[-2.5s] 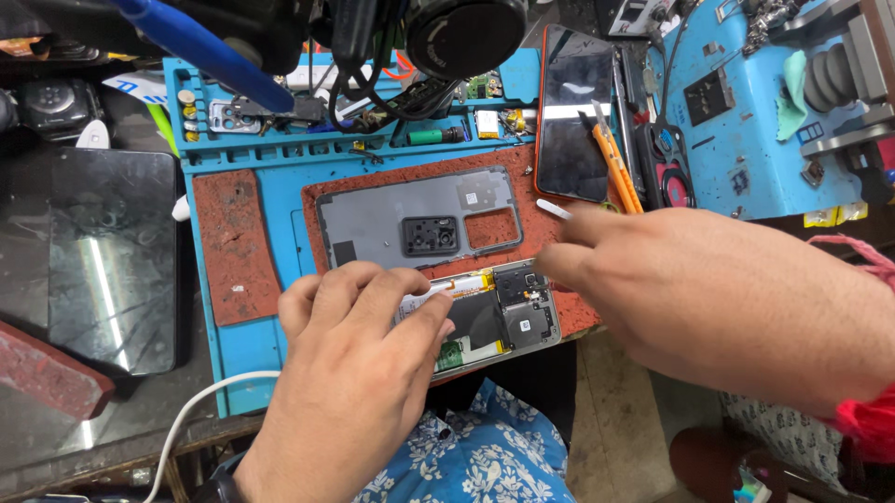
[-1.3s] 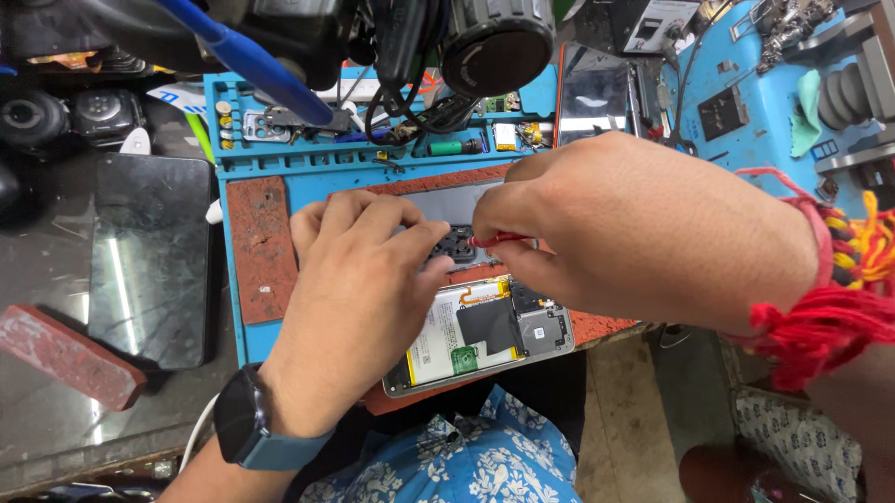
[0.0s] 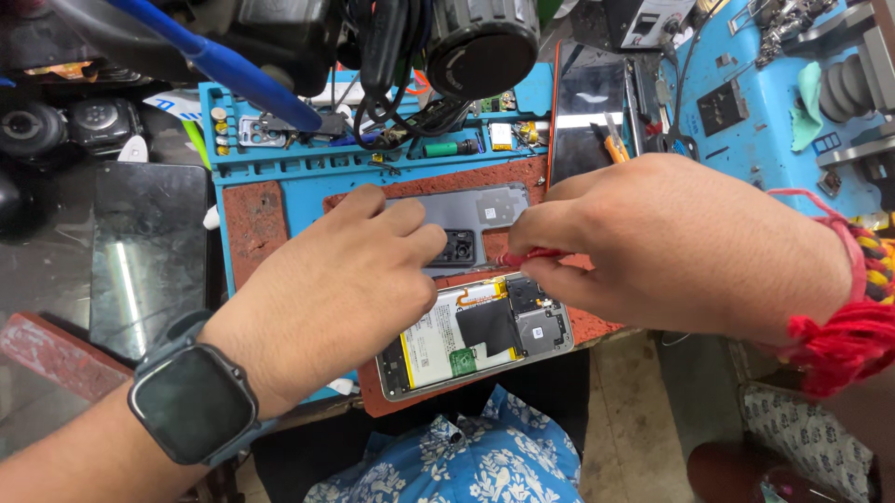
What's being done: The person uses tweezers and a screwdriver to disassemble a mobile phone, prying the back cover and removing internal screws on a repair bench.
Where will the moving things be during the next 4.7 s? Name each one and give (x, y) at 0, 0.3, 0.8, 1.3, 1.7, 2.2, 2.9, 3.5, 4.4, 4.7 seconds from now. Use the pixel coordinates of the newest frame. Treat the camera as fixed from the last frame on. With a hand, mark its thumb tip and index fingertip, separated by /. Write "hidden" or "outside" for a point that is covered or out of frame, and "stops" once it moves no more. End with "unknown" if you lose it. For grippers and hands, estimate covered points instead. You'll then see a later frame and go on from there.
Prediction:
red precision screwdriver: (529, 257) (565, 263) (552, 269) (538, 270) (527, 272) (514, 273) (500, 265) (507, 266) stops
left hand: (394, 299)/(396, 307) (388, 300)/(394, 305) (353, 257)/(368, 257) (369, 280)/(395, 242) (382, 294)/(408, 256) (426, 299)/(442, 268) (465, 301)/(470, 273) (471, 300)/(477, 275) (480, 302)/(487, 283) (486, 299)/(482, 288)
right hand: (537, 274)/(518, 250) (561, 285)/(556, 259) (552, 285)/(549, 254) (582, 305)/(564, 266) (546, 304)/(578, 267) (561, 298)/(589, 278) (549, 279)/(562, 266) (557, 277)/(551, 263) (558, 281)/(561, 268) (557, 281)/(564, 269)

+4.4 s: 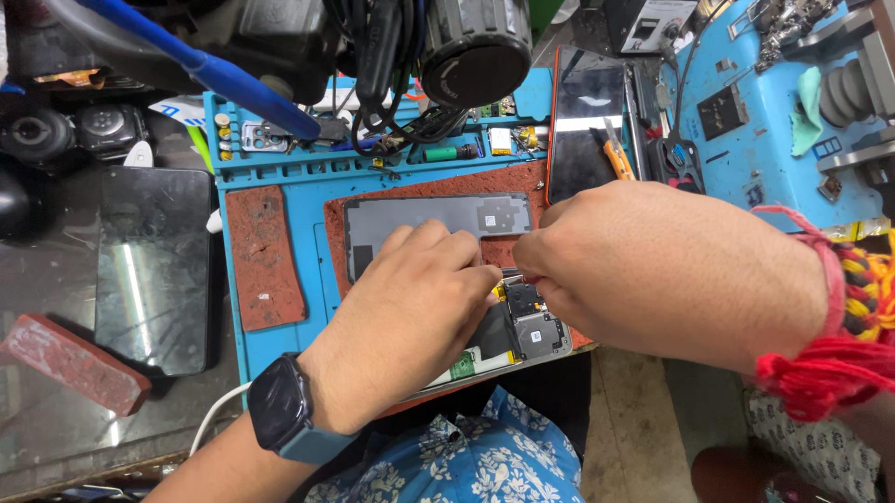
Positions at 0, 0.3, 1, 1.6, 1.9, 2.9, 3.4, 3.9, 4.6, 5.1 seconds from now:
red precision screwdriver: (512, 272) (511, 273) (508, 272) (519, 267) (532, 263) (550, 270) (566, 273) stops
opened phone with exposed battery: (485, 335) (486, 334) (483, 333) (478, 333) (476, 336) (474, 333) (477, 333) (481, 330) (516, 319) (515, 320)
left hand: (481, 306)/(488, 287) (486, 304)/(482, 293) (478, 311)/(474, 298) (490, 288)/(482, 279) (487, 295)/(484, 266) (453, 378)/(453, 321) (466, 407)/(477, 300) (481, 392)/(476, 295) (512, 344)/(508, 278) (513, 337)/(509, 277)
right hand: (558, 286)/(561, 272) (557, 286)/(564, 274) (552, 283)/(554, 270) (539, 284)/(553, 264) (542, 282)/(556, 260) (609, 285)/(627, 280) (571, 306)/(578, 253) (599, 310)/(623, 295) (593, 275)/(603, 269) (597, 273)/(606, 272)

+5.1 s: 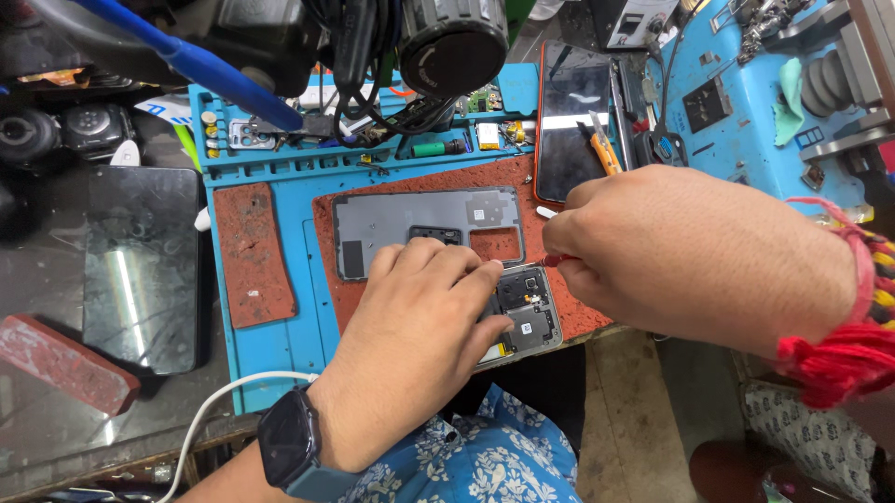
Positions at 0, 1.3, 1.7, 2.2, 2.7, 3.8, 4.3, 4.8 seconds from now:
red precision screwdriver: (552, 260) (564, 210) (520, 262) (487, 265) (515, 243) (559, 282) (576, 282) (583, 282)
opened phone with exposed battery: (503, 313) (505, 315) (464, 325) stops
left hand: (501, 330)/(497, 270) (495, 363)/(490, 302) (436, 410)/(429, 350) (431, 409)/(428, 350) (433, 406)/(427, 349) (446, 408)/(432, 335) stops
right hand: (583, 264)/(592, 264) (601, 248)/(565, 203) (531, 276)/(530, 248) (521, 290)/(495, 242) (531, 266)/(526, 232) (596, 298)/(625, 295) (558, 324)/(539, 229) (584, 328)/(557, 234)

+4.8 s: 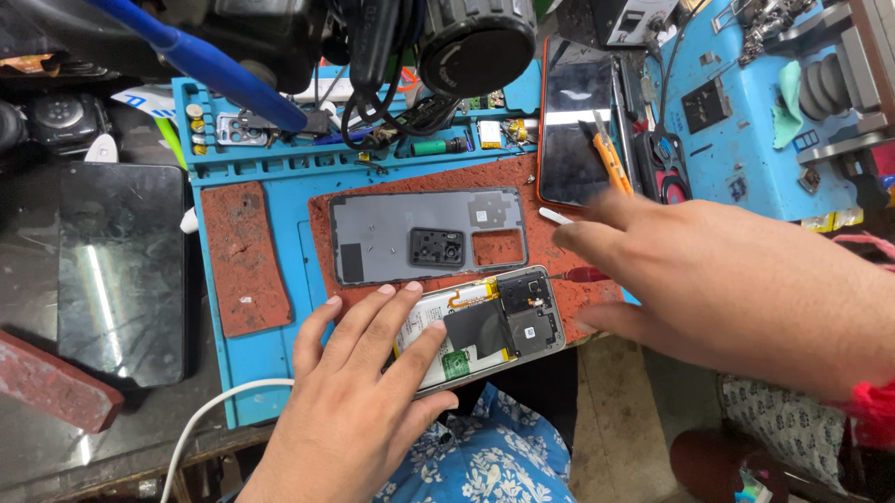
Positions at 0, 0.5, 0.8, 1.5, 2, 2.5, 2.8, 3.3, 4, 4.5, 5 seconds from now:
red precision screwdriver: (587, 275) (565, 285) (578, 305) (567, 299) (562, 299) (562, 299) (559, 312) (506, 267) (569, 304) stops
left hand: (450, 407)/(433, 331) (464, 410)/(449, 327) (471, 410)/(457, 311) (458, 400)/(445, 333) (457, 404)/(442, 334) (456, 402)/(442, 333) (457, 400)/(444, 330) (471, 289)/(457, 249) (399, 319)/(392, 280) (445, 400)/(413, 326) (444, 397)/(413, 326)
right hand: (589, 322)/(559, 228) (598, 305)/(590, 288) (601, 335)/(608, 313) (620, 336)/(633, 315) (616, 326)/(623, 304) (613, 328)/(594, 300) (610, 347)/(589, 320) (539, 298)/(497, 257) (580, 335)/(588, 311) (577, 338)/(600, 322) (570, 366)/(557, 303)

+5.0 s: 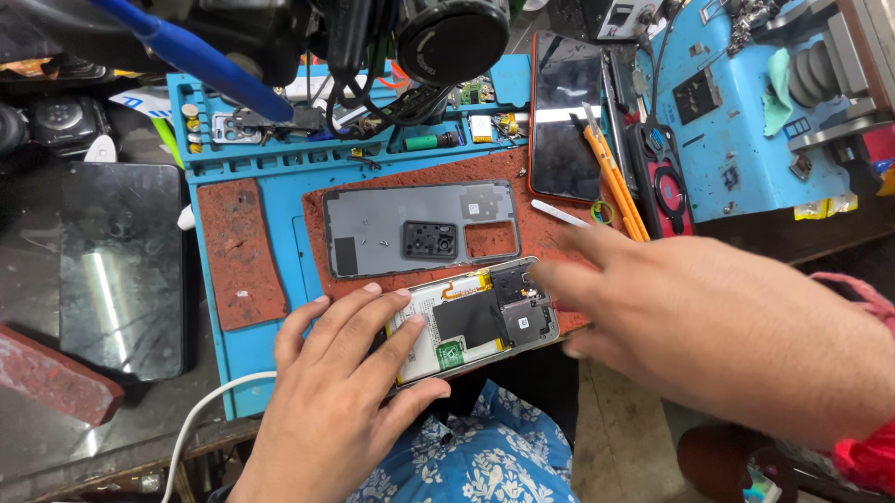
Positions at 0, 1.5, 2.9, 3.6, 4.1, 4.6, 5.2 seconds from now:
red precision screwdriver: (562, 305) (553, 337) hidden hidden (584, 322) (591, 311) (579, 307)
left hand: (443, 393)/(412, 323) (418, 245)/(425, 224) (457, 392)/(445, 330) (524, 358)/(520, 317) (508, 362)/(523, 322) (516, 354)/(523, 313) (517, 353)/(524, 312)
right hand: (566, 360)/(553, 297) (585, 368)/(599, 344) (584, 380)/(573, 345) (609, 366)/(591, 331) (612, 354)/(627, 331) (615, 343)/(622, 317) (643, 351)/(631, 328)

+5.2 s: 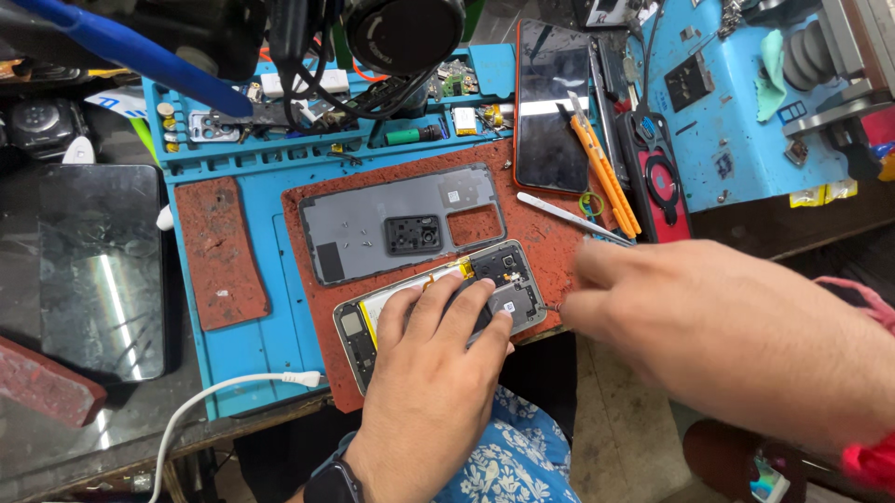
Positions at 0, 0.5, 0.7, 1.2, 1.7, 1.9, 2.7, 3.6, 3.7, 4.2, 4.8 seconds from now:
red precision screwdriver: (558, 307) (568, 310) (567, 308) (557, 303) (559, 318) (556, 318) (566, 316) (548, 317) (559, 319) (555, 313) (566, 248)
left hand: (497, 356)/(503, 314) (494, 361)/(504, 312) (496, 361)/(504, 315) (534, 329)/(525, 290) (520, 354)/(509, 295) (513, 350)/(507, 295) (514, 352)/(511, 298) (458, 354)/(432, 284) (445, 361)/(426, 287) (426, 394)/(403, 298) (426, 395)/(417, 298)
right hand: (622, 351)/(610, 328) (614, 350)/(579, 295) (603, 340)/(606, 302) (601, 338)/(605, 313) (586, 347)/(609, 326) (600, 346)/(629, 331) (586, 356)/(603, 315) (589, 361)/(566, 302) (582, 363)/(586, 307) (614, 354)/(606, 326) (535, 267)/(529, 241)

